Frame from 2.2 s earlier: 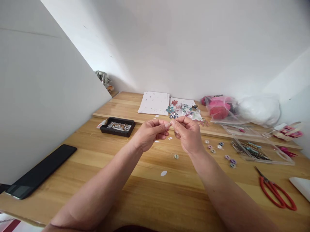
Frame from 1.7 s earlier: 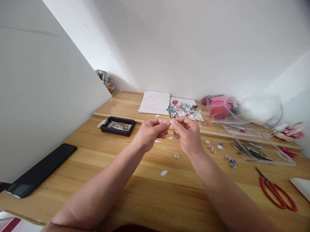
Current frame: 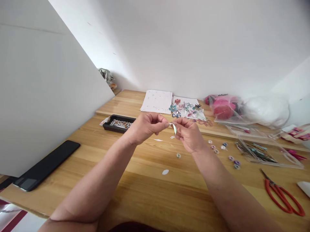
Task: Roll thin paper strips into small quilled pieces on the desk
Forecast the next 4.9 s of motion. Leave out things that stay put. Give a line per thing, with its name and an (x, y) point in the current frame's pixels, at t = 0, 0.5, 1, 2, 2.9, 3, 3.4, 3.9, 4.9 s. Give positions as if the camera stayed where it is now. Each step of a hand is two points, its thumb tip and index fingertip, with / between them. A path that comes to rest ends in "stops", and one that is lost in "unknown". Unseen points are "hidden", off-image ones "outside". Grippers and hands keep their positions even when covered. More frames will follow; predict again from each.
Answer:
thin pale green paper strip: (174, 127) (166, 114) (173, 135) (168, 124) (166, 115) (165, 116) (173, 136) (167, 118) (173, 126)
left hand: (171, 124)/(166, 127) (162, 112)/(159, 115) (172, 130)/(168, 133) (164, 123)/(163, 123) (161, 113)/(158, 115) (160, 114)/(158, 116) (170, 132)/(168, 133) (164, 116)/(160, 120) (170, 122)/(164, 125)
right hand: (171, 123)/(174, 126) (165, 127)/(168, 132) (175, 122)/(174, 124) (169, 126)/(171, 129) (165, 127)/(170, 132) (165, 127)/(170, 132) (174, 121)/(175, 125) (166, 127)/(171, 131) (169, 124)/(174, 127)

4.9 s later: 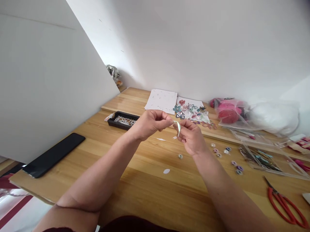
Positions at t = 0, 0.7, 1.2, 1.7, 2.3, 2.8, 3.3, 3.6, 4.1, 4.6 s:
thin pale green paper strip: (178, 126) (177, 132) (178, 126) (170, 121) (180, 131) (170, 115) (180, 137) (181, 133) (174, 118) (176, 132)
left hand: (176, 122)/(170, 124) (173, 129)/(171, 131) (174, 121)/(170, 123) (166, 119)/(165, 120) (178, 127)/(173, 128) (166, 114)/(163, 116) (177, 134)/(173, 134) (178, 130)/(174, 129) (171, 116)/(166, 118) (171, 129)/(171, 131)
right hand: (174, 124)/(178, 128) (178, 126)/(180, 131) (174, 126)/(178, 128) (171, 126)/(174, 131) (175, 124)/(178, 126) (168, 127)/(172, 132) (179, 121)/(181, 126) (177, 121)/(179, 125) (171, 126)/(174, 129) (177, 125)/(180, 130)

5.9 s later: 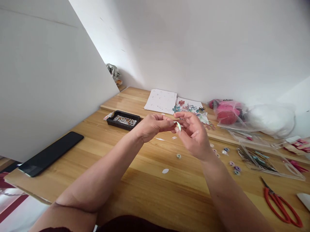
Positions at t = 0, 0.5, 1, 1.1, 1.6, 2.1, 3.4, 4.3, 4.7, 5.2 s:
left hand: (177, 122)/(174, 125) (179, 125)/(174, 126) (178, 125)/(172, 127) (177, 123)/(171, 127) (174, 128)/(172, 127) (172, 128)/(172, 128) (174, 126)/(171, 127) (177, 125)/(173, 126) stops
right hand: (175, 128)/(176, 116) (181, 123)/(176, 124) (177, 124)/(179, 129) (178, 123)/(179, 128) (176, 123)/(177, 127) (175, 125)/(177, 129) (175, 124)/(177, 127) (176, 123)/(177, 127) (176, 123)/(177, 127) (181, 127)/(181, 128)

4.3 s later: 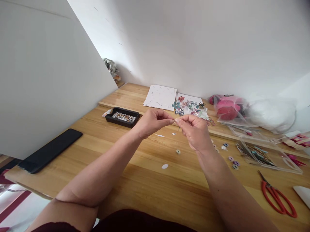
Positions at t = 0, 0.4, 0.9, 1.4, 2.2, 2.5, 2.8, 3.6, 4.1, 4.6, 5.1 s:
thin pale green paper strip: (176, 122) (178, 124) (178, 124) (176, 118) (178, 123) (173, 112) (170, 114) (172, 112) (175, 130) (170, 136) (168, 144)
left hand: (177, 121)/(173, 122) (175, 120)/(169, 122) (176, 120)/(167, 122) (175, 116)/(168, 120) (177, 119)/(168, 121) (170, 108)/(164, 113) (167, 111)/(163, 113) (170, 108)/(163, 112) (174, 126)/(168, 128) (166, 134)/(160, 139) (166, 140)/(160, 143)
right hand: (175, 119)/(177, 123) (176, 119)/(177, 123) (181, 123)/(181, 124) (180, 123)/(177, 129) (175, 123)/(177, 125) (168, 123)/(172, 126) (169, 125)/(171, 129) (170, 123)/(174, 127) (180, 120)/(180, 122) (168, 143)/(173, 146) (169, 139)/(167, 141)

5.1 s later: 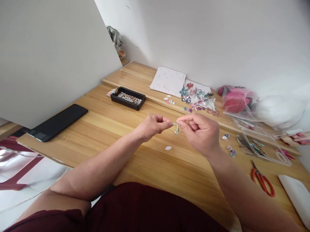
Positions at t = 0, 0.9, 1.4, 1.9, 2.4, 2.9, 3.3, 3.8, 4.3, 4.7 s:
thin pale green paper strip: (177, 128) (172, 116) (175, 125) (175, 128) (174, 120) (170, 115) (173, 123) (174, 119) (171, 117) (175, 125)
left hand: (177, 123)/(168, 126) (171, 113)/(164, 117) (174, 122)/(166, 125) (174, 123)/(167, 125) (173, 117)/(166, 120) (169, 112)/(162, 117) (173, 119)/(165, 122) (172, 116)/(166, 119) (170, 114)/(164, 118) (174, 120)/(166, 123)
right hand: (180, 123)/(178, 124) (175, 128)/(176, 131) (174, 112)/(174, 114) (173, 112)/(173, 113) (172, 122)/(176, 123) (172, 130)/(173, 134) (174, 118)/(171, 119) (170, 121)/(174, 123) (173, 128)/(173, 129) (171, 112)/(172, 114)

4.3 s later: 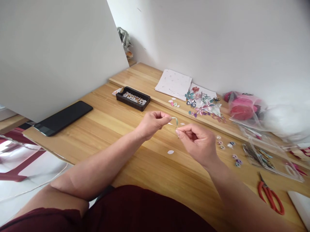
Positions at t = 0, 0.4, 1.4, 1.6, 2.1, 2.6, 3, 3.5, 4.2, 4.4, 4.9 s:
thin pale green paper strip: (176, 121) (180, 128) (179, 129) (180, 129) (180, 124) (176, 124) (180, 130) (177, 120) (181, 128) (180, 122) (178, 130)
left hand: (176, 117)/(169, 121) (179, 124)/(170, 126) (178, 126)/(170, 127) (178, 124)/(171, 127) (178, 121)/(171, 124) (176, 121)/(169, 123) (179, 126)/(171, 128) (176, 117)/(168, 121) (180, 125)/(174, 127) (178, 118)/(171, 121) (177, 128)/(172, 129)
right hand: (178, 132)/(178, 133) (176, 115)/(177, 117) (176, 118)/(179, 122) (174, 116)/(179, 117) (177, 130)/(182, 131) (176, 133)/(178, 137) (176, 117)/(177, 119) (172, 133)/(175, 136) (174, 118)/(180, 123) (174, 128)/(178, 131) (177, 125)/(182, 131)

